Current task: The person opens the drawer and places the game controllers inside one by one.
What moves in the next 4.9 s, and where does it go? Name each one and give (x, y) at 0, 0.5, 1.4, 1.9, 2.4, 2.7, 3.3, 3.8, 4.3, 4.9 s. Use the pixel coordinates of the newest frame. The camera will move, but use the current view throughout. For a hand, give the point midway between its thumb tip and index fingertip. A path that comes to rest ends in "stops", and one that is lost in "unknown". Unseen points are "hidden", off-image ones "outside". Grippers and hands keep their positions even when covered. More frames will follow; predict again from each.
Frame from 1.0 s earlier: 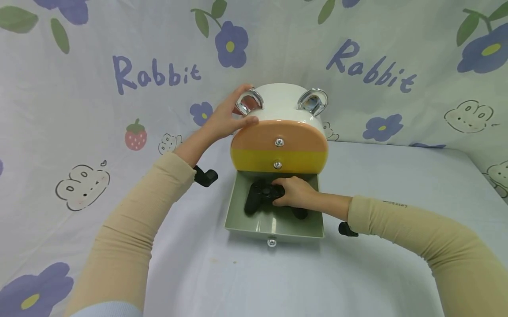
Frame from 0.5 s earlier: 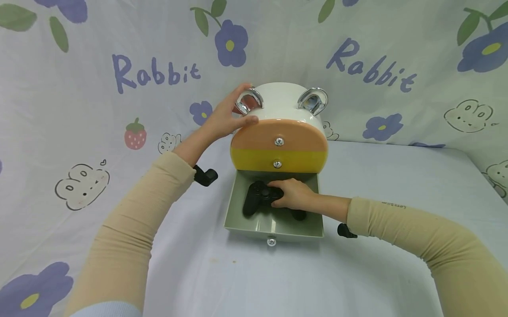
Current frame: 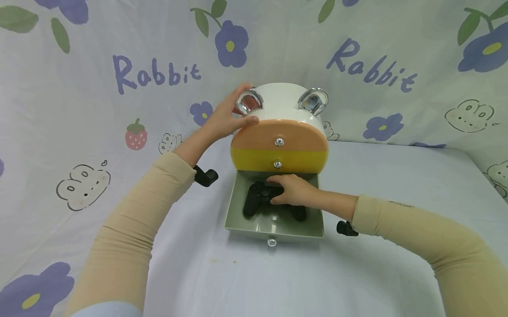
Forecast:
black game controller: (274, 196) (274, 197) (274, 197) (274, 197) (274, 197) (275, 194) (277, 186) (276, 182) stops
green drawer with silver knob: (275, 212) (275, 212) (275, 212) (275, 212) (274, 211) (275, 208) (277, 202) (276, 196) (276, 193) (274, 189)
right hand: (261, 193) (261, 204) (266, 254) (261, 253) (261, 251) (262, 242) (264, 230) (263, 221) (264, 213) (262, 205)

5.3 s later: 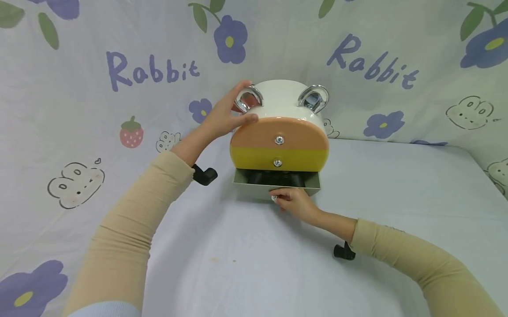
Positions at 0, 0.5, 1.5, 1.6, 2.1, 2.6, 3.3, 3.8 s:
right hand: (263, 199) (265, 193) (265, 186) (265, 185) stops

